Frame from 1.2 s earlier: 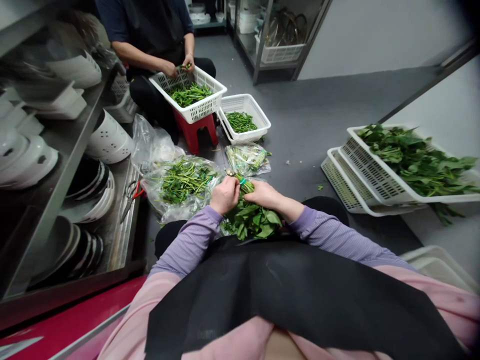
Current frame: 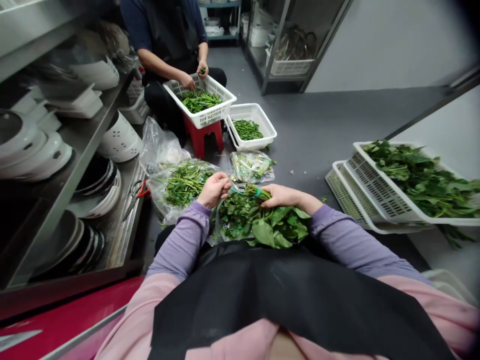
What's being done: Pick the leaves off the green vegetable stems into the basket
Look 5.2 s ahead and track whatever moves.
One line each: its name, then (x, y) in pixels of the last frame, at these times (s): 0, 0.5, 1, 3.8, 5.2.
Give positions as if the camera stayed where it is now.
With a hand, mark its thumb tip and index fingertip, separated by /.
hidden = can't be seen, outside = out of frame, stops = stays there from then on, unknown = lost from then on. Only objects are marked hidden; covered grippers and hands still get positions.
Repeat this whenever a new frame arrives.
bunch of leafy green stems: (273, 215) (267, 203) (274, 194) (280, 205) (225, 207)
left hand: (287, 179)/(280, 180) (287, 181)/(282, 180) (279, 180)/(276, 179) (222, 178)/(220, 179) (287, 184)/(283, 181)
right hand: (315, 199)/(312, 194) (314, 191)/(314, 188) (321, 189)/(318, 181) (323, 195)/(322, 187) (309, 180)/(308, 183)

